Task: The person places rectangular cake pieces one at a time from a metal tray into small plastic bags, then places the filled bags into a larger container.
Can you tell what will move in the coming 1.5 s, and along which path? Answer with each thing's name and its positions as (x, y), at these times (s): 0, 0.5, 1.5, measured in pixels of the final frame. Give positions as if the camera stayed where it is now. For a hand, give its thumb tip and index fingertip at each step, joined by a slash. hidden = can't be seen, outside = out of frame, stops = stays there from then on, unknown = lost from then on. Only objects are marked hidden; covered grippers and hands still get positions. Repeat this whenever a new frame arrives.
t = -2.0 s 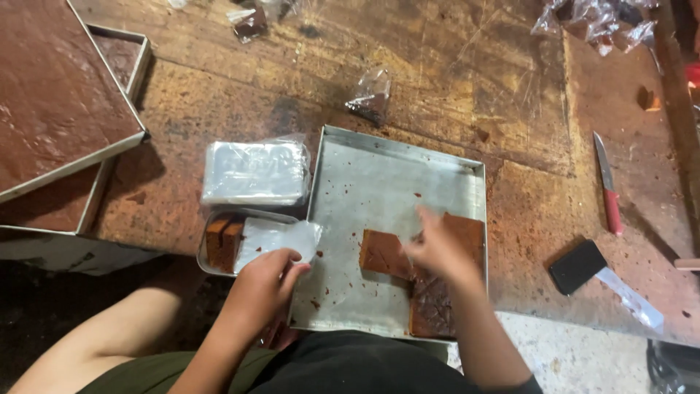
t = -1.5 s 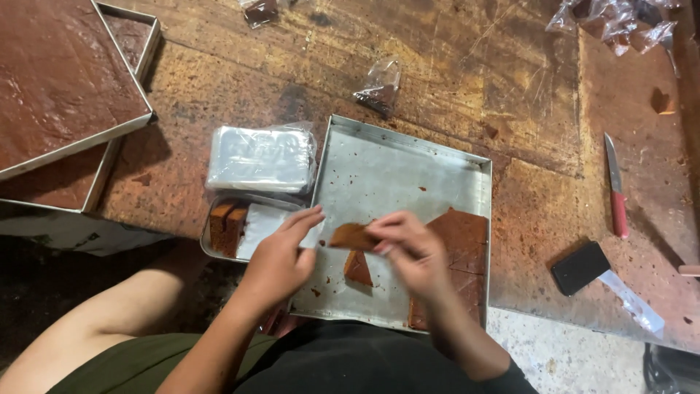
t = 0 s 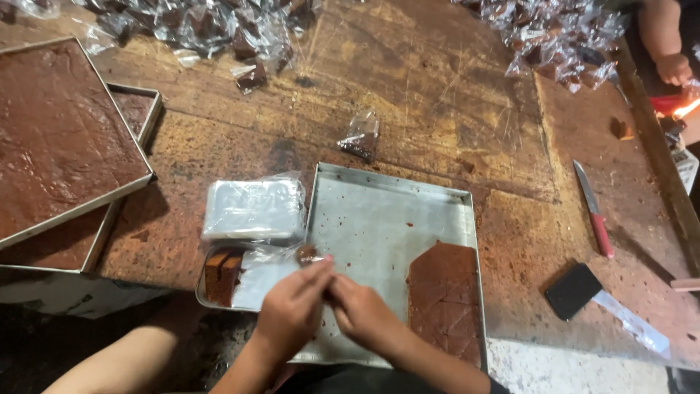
brown cake piece: (310, 257) (378, 11) hidden
brown cake piece: (344, 294) (344, 294) (312, 320)
small clear plastic bag: (310, 258) (383, 28) hidden
left hand: (319, 286)/(331, 268) (280, 307)/(288, 300) (298, 296)/(295, 289)
right hand: (333, 301)/(315, 280) (415, 246)/(422, 213) (319, 310)/(315, 308)

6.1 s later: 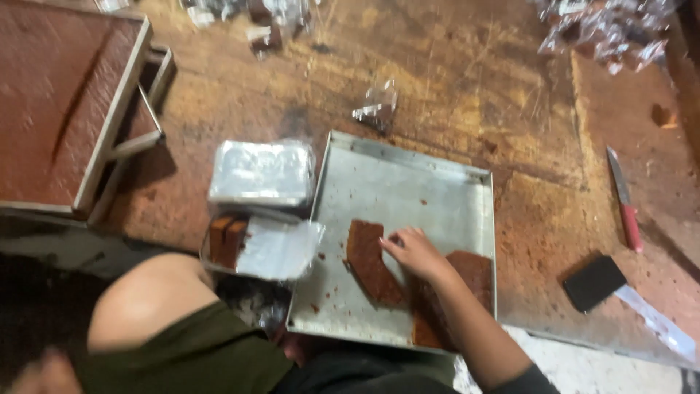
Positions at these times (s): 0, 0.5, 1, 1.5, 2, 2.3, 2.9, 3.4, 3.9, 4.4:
brown cake piece: (366, 234) (367, 220) (352, 220) (360, 263) hidden hidden hidden hidden hidden hidden
brown cake piece: (363, 257) (363, 257) (363, 257) (363, 257) (363, 257) (335, 230) (253, 73) hidden hidden hidden
brown cake piece: (377, 276) (377, 276) (377, 276) (377, 276) (377, 276) (377, 276) (377, 276) (366, 239) (338, 227) (372, 224)
small clear plastic bag: (293, 246) (302, 246) (305, 249) (346, 266) hidden hidden hidden hidden hidden hidden
small clear plastic bag: hidden hidden hidden hidden (302, 246) (308, 242) (240, 89) hidden hidden hidden
small clear plastic bag: hidden hidden hidden hidden hidden hidden (305, 242) (306, 244) (339, 228) (371, 228)
right hand: (380, 245)/(388, 245) (373, 225)/(376, 211) (370, 240)/(360, 214) (357, 251)/(360, 229) (361, 246)/(359, 200) (350, 239)/(341, 218) (396, 222)/(382, 209) (370, 259)/(377, 238) (352, 255)/(338, 219) (396, 240)/(361, 226)

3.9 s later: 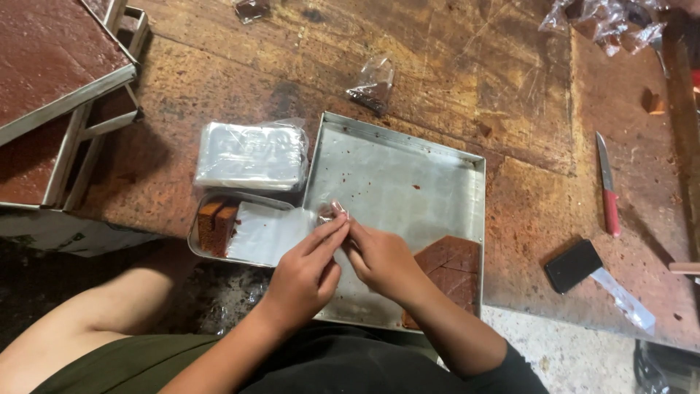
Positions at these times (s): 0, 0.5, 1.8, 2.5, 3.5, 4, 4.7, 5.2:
brown cake piece: (331, 216) (367, 212) hidden hidden hidden hidden hidden hidden
brown cake piece: (378, 276) (378, 276) (347, 102) hidden hidden hidden hidden hidden
brown cake piece: hidden hidden hidden hidden (342, 212) (319, 227) hidden hidden
small clear plastic bag: (331, 216) (364, 215) hidden hidden hidden hidden hidden hidden
small clear plastic bag: hidden hidden (281, 231) (281, 231) (290, 231) (310, 219) hidden hidden
small clear plastic bag: hidden hidden hidden hidden hidden hidden (290, 232) (321, 232)
left hand: (328, 256)/(346, 224) (301, 244)/(302, 231) (348, 320)/(372, 305) (325, 309)/(338, 299) (282, 241)/(288, 233) (301, 242)/(315, 205) (287, 240)/(286, 239) (311, 242)/(330, 216)
right hand: (344, 242)/(331, 205) (390, 228)/(354, 212) (442, 226)/(432, 189) (438, 278)/(456, 268) (361, 218)/(366, 203) (333, 243)/(317, 223) (306, 255)/(312, 198) (328, 249)/(323, 226)

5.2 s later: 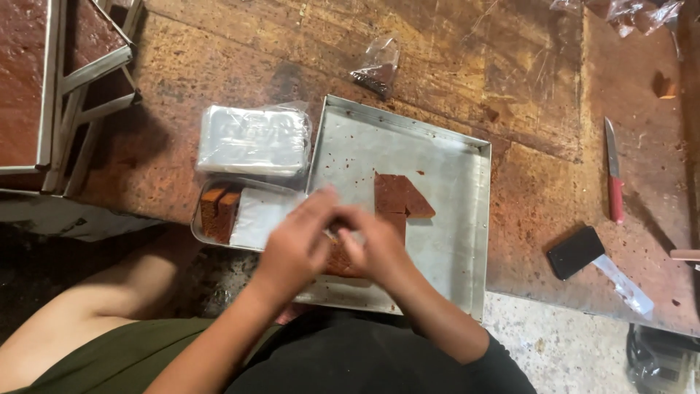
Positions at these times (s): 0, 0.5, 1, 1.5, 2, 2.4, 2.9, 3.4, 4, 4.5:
brown cake piece: (418, 201) (415, 200) (353, 209) (348, 132) hidden hidden hidden hidden hidden hidden
brown cake piece: (393, 187) (393, 187) (393, 187) (393, 187) (400, 177) (341, 191) hidden hidden hidden hidden
brown cake piece: (385, 202) (385, 202) (385, 202) (385, 202) (385, 202) (385, 202) (383, 193) (329, 201) (327, 206) (376, 78)
small clear plastic bag: hidden (295, 215) (314, 211) (361, 151) hidden hidden hidden hidden hidden hidden
small clear plastic bag: hidden hidden hidden (301, 212) (299, 215) (345, 193) hidden hidden hidden hidden
small clear plastic bag: hidden hidden hidden hidden hidden hidden (296, 217) (301, 204) (321, 201) (383, 90)
left hand: (319, 229)/(338, 203) (304, 238)/(293, 234) (320, 234)/(331, 197) (302, 237)/(303, 212) (297, 230)/(308, 215) (360, 244)/(379, 222) (296, 225)/(296, 224) (304, 216)/(311, 168) (330, 224)/(347, 189) (287, 251)/(298, 236)
right hand: (335, 235)/(330, 212) (418, 191)/(435, 150) (376, 233)/(370, 201) (409, 190)/(401, 153) (389, 186)/(413, 167) (360, 230)/(346, 220) (371, 211)/(390, 160) (358, 226)/(344, 199) (357, 242)/(335, 218) (483, 189)/(487, 166)

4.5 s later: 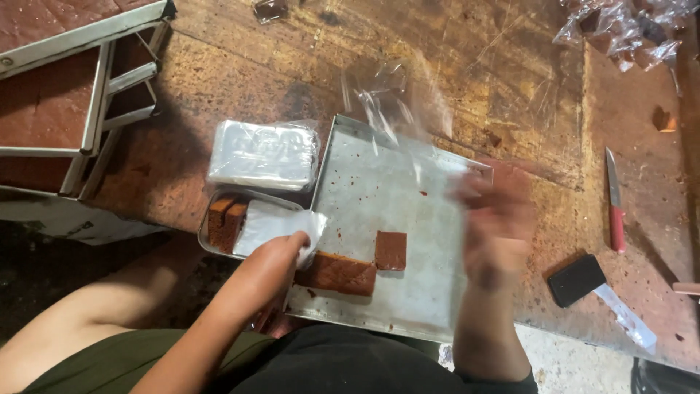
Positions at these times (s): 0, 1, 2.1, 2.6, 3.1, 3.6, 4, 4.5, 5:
brown cake piece: (389, 248) (380, 271) hidden hidden hidden hidden hidden hidden hidden
brown cake piece: hidden hidden (352, 295) (360, 315) stops
brown cake piece: (361, 278) (361, 278) (361, 278) (370, 249) (359, 71) hidden hidden hidden hidden
brown cake piece: (341, 275) (341, 275) (341, 275) (341, 275) (341, 275) (341, 275) (350, 274) (377, 273) hidden
small clear plastic bag: (301, 231) (320, 263) hidden hidden hidden hidden hidden hidden hidden
small clear plastic bag: hidden hidden (300, 231) (317, 232) (366, 75) hidden hidden hidden hidden
small clear plastic bag: hidden hidden hidden hidden (299, 226) (297, 229) (300, 231) (367, 260) hidden
left hand: (291, 263)/(302, 249) (322, 288)/(339, 258) (291, 243)/(302, 237) (322, 257)/(337, 226) (298, 247)/(299, 248) (296, 246)/(297, 246) (295, 248)/(311, 223) (319, 253)/(336, 242) (285, 248)/(294, 241)
right hand: (486, 213)/(491, 190) (394, 288)/(391, 280) (373, 278)/(368, 267) (386, 267)/(372, 244) (413, 227)/(417, 191) (356, 285)/(351, 271) (354, 253)/(355, 250) (383, 251)/(353, 241) (321, 280)/(320, 255)

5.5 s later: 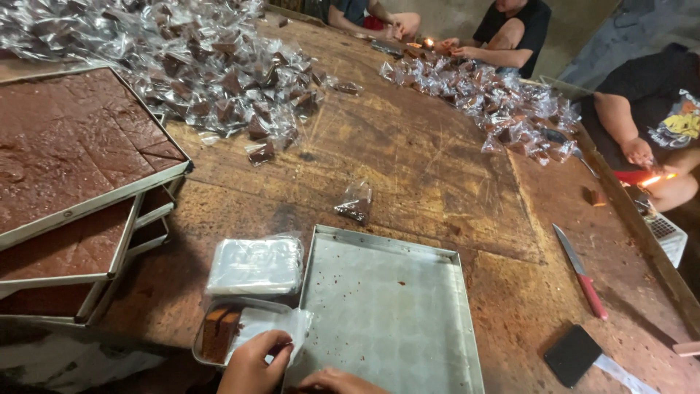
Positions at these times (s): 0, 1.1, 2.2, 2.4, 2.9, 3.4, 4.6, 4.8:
brown cake piece: hidden (332, 296) (351, 268) (355, 267) (321, 324) (329, 293) hidden hidden
brown cake piece: hidden hidden (325, 299) (325, 299) (325, 299) hidden (311, 317) (345, 320)
small clear plastic bag: (287, 331) (323, 311) (318, 303) (292, 315) (311, 320) (329, 295) hidden hidden
small clear plastic bag: hidden hidden hidden hidden hidden (271, 337) (307, 316) (345, 321)
left hand: (289, 350)/(289, 344) (322, 356)/(345, 319) (313, 334)/(311, 281) (290, 325)/(291, 287) (290, 329)/(297, 279) (336, 362)/(347, 322) (314, 346)/(331, 313) (327, 367)/(349, 352)
right hand: outside/(299, 386) (340, 330)/(343, 315) (353, 287)/(351, 284) (350, 268)/(361, 253) (335, 326)/(339, 315) (323, 301)/(336, 282) (325, 341)/(319, 321) (354, 327)/(343, 322)

